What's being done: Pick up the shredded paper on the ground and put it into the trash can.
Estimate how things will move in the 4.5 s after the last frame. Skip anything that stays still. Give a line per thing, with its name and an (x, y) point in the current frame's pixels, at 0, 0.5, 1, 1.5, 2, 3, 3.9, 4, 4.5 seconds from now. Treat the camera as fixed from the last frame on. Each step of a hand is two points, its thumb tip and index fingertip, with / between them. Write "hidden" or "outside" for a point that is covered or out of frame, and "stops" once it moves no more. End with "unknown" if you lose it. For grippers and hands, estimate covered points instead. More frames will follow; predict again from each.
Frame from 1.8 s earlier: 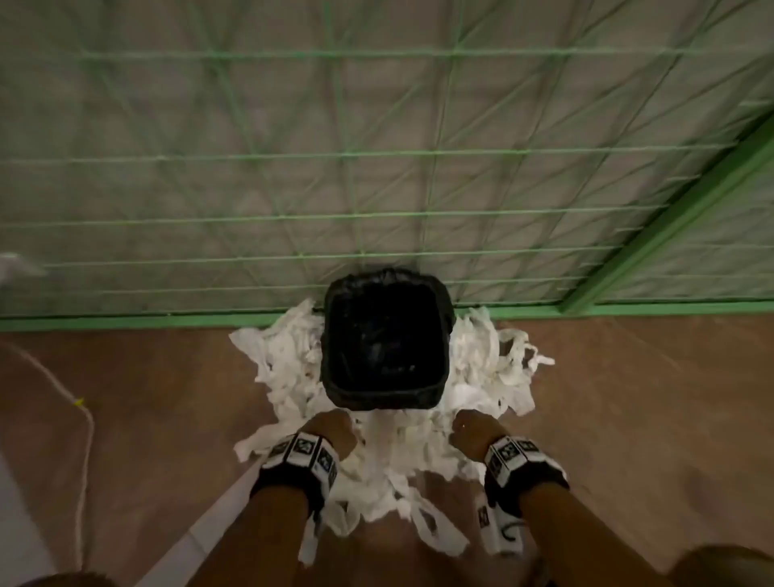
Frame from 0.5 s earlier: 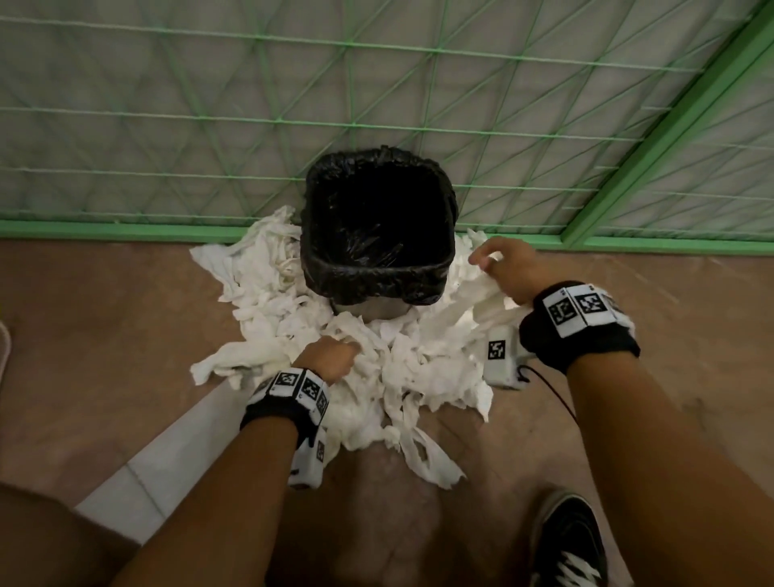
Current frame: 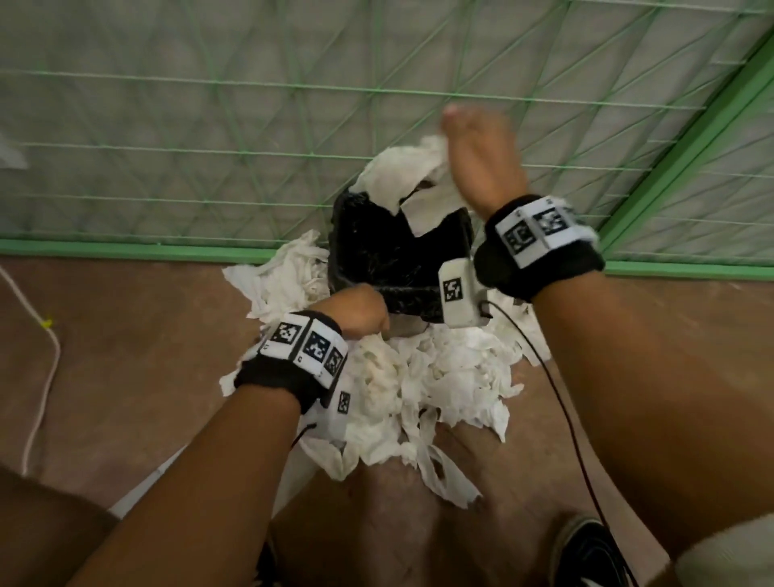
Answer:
wide white paper scrap: (408, 182) (402, 275) hidden hidden hidden hidden hidden hidden hidden
narrow white paper strip: (373, 363) (377, 220) (410, 278) (393, 276) (393, 276) hidden hidden hidden hidden
long white paper strip: hidden hidden (426, 381) (472, 358) (476, 159) (399, 264) (399, 264) (399, 264) hidden
small white paper wad: hidden hidden hidden hidden hidden (326, 326) (378, 180) (394, 217) (399, 259)
white paper scrap: hidden hidden hidden hidden hidden (431, 376) (464, 333) (474, 331) (485, 236)
left hand: (381, 322)/(385, 330) (367, 167)/(359, 137) (399, 259)/(416, 253) (329, 241)/(329, 250) (334, 402)/(336, 380) (329, 320)/(331, 328) (367, 183)/(372, 189) (394, 201)/(404, 205) (381, 314)/(374, 321)
right hand: (446, 105)/(437, 156) (471, 228)/(459, 210) (438, 394)/(441, 371) (504, 277)/(494, 289) (488, 24)/(496, 34) (425, 393)/(422, 369) (461, 309)/(461, 315) (466, 313)/(458, 317) (479, 180)/(474, 202)

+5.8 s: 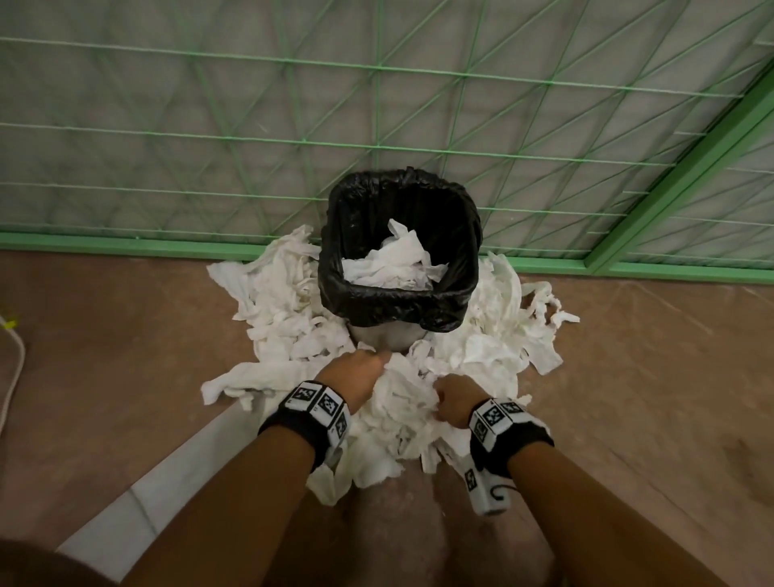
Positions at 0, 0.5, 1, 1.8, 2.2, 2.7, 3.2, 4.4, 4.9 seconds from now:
broad white paper strip: hidden hidden hidden (396, 194) (404, 254) (393, 261) (393, 261) hidden hidden
small white paper shred: hidden hidden hidden hidden hidden (478, 334) (503, 224) (408, 260) hidden
small crumpled paper scrap: hidden hidden hidden hidden hidden hidden hidden (375, 332) (374, 232)
left hand: (372, 372)/(384, 359) (370, 391)/(373, 391) (374, 364)/(371, 366) (343, 100)/(377, 78) (391, 253)/(385, 267) (276, 279)/(275, 285) (321, 411)/(324, 401) (389, 330)/(396, 332) (377, 222)/(387, 191)
right hand: (433, 407)/(441, 410) (476, 349)/(467, 347) unknown

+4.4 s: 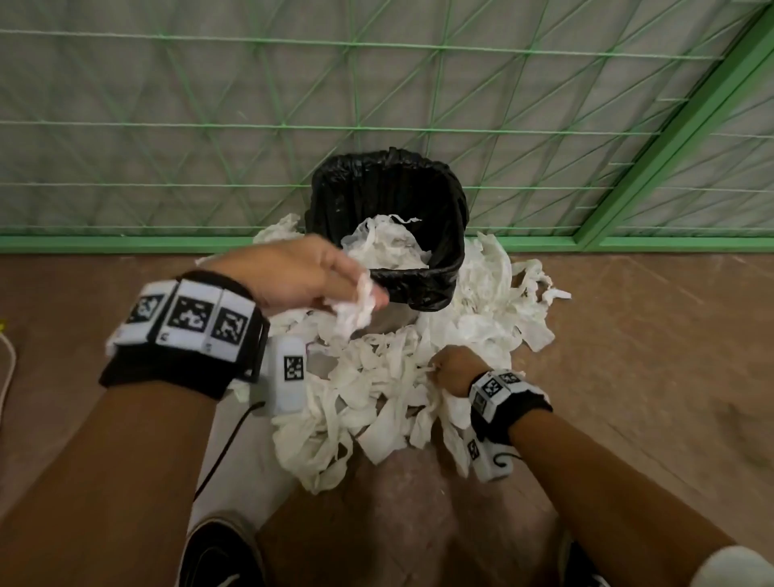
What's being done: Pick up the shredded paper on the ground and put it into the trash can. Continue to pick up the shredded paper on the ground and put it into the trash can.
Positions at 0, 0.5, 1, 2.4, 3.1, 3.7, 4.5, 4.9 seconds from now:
small crumpled paper scrap: (354, 307) (353, 210) (348, 217) hidden hidden hidden hidden hidden
crumpled white paper piece: hidden (504, 288) (485, 149) (357, 223) (357, 223) hidden hidden hidden
twisted white paper strips: hidden hidden hidden (448, 329) (450, 158) (400, 283) (405, 298) (421, 201)
torn white paper strip: hidden hidden hidden (327, 326) (315, 325) (307, 249) (355, 275) (375, 281)
left hand: (372, 307)/(380, 310) (357, 202)/(366, 170) (328, 432)/(310, 394) (334, 322)/(329, 328) (328, 320)/(325, 325) (337, 181)/(337, 174) (291, 266)/(294, 266) (374, 305)/(379, 319)
right hand: (435, 372)/(437, 379) (487, 269)/(493, 273) (452, 65)/(467, 50) (445, 306)/(458, 314) (511, 29)/(500, 75) (501, 203)/(493, 207) (405, 349)/(416, 373) (455, 186)/(452, 212)

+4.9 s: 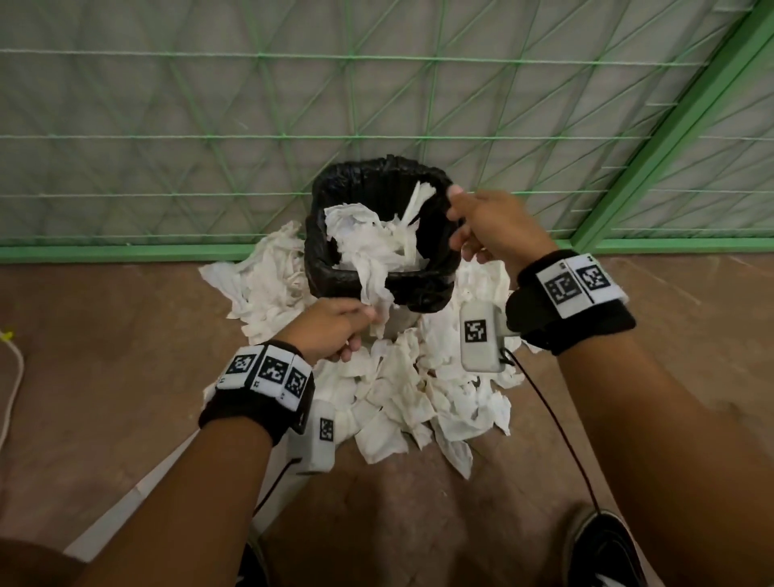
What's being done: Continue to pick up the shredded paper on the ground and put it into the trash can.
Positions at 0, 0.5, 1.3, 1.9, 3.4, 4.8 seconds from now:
torn white paper strip: (375, 284) (382, 246) (382, 234) (382, 234) hidden hidden
white paper shred: hidden hidden (453, 329) (495, 213) hidden hidden
pointed white paper piece: hidden hidden (258, 381) (306, 375) (399, 159) (405, 226)
left hand: (374, 307)/(379, 322) (373, 233)/(377, 255) (320, 404)/(314, 365) (288, 347)/(279, 341) (385, 174)/(387, 182) (386, 402)/(397, 393)
right hand: (450, 191)/(448, 215) (411, 413)/(427, 378) (442, 321)/(453, 324) (469, 148)/(482, 171) (486, 311)/(484, 317) (463, 361)/(467, 350)

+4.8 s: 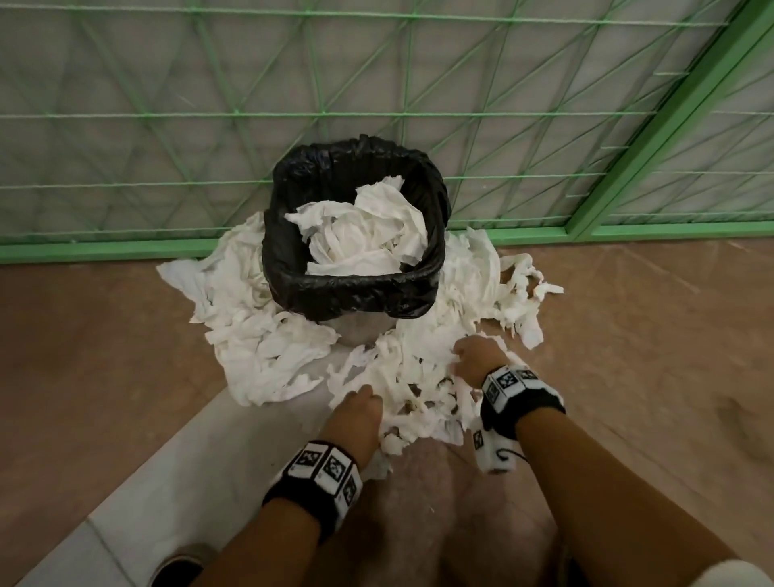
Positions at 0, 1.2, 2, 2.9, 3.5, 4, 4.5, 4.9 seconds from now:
small bunch of paper shreds: (453, 361) (348, 179) (417, 218) hidden hidden hidden hidden hidden
wide white tissue piece: hidden hidden (466, 329) (426, 86) (414, 245) (414, 245) (414, 245) (431, 234)
handful of paper shreds: hidden hidden hidden (301, 345) (300, 353) (254, 346) (354, 221) hidden
crumpled white paper clump: hidden hidden hidden hidden hidden (461, 343) (501, 228) (519, 36)
left hand: (367, 414)/(379, 403) (333, 192)/(333, 205) (403, 214)/(397, 211) (309, 383)/(302, 344) (311, 382)/(301, 384) (261, 309)/(259, 319) (362, 220)/(364, 215) (415, 238)/(396, 264)
right hand: (451, 365)/(455, 351) (350, 205)/(355, 180) (457, 356)/(454, 329) outside/(446, 17) (497, 212)/(498, 217) (459, 349)/(466, 348) (518, 229)/(511, 247) (526, 40)/(530, 39)

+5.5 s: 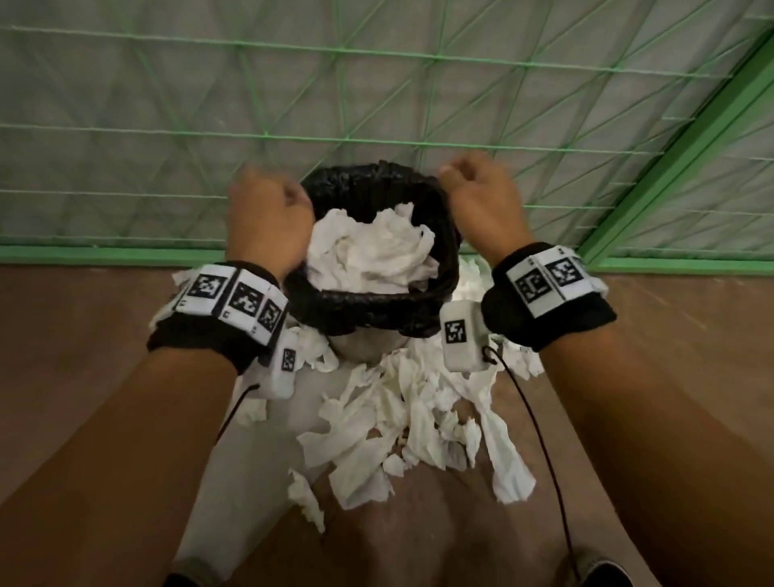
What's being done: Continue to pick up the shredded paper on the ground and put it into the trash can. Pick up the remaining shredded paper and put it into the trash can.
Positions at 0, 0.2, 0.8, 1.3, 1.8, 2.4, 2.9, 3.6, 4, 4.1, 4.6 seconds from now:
large bunch of paper strips: (502, 448) (502, 448) (476, 330) (410, 77) (366, 233) (378, 250) (378, 250) (378, 250) hidden hidden hidden
small white tissue scrap: hidden hidden (332, 373) (300, 363) (247, 193) (358, 206) hidden hidden hidden hidden hidden
short white paper strip: hidden hidden hidden hidden hidden hidden (418, 361) (466, 160) (385, 237) (385, 237) hidden
crumpled white tissue strip: hidden hidden hidden hidden hidden hidden hidden (288, 358) (227, 318) (219, 287) (350, 174)
left hand: (299, 200)/(312, 205) (252, 301)/(254, 310) (333, 374)/(337, 380) (286, 372)/(300, 362) (236, 179)/(237, 171) (357, 205)/(366, 199) (338, 411)/(332, 399) (296, 350)/(294, 366) (219, 285)/(231, 281) (234, 243)/(229, 250) (355, 142)/(376, 137)
right hand: (437, 170)/(435, 179) (494, 281)/(493, 291) (493, 292)/(488, 302) (464, 18)/(462, 31) (341, 249)/(353, 286) (462, 367)/(460, 363) (430, 363)/(429, 368) (493, 49)/(492, 73) (411, 168)/(410, 173) (486, 175)/(478, 181) (400, 449)/(444, 411)

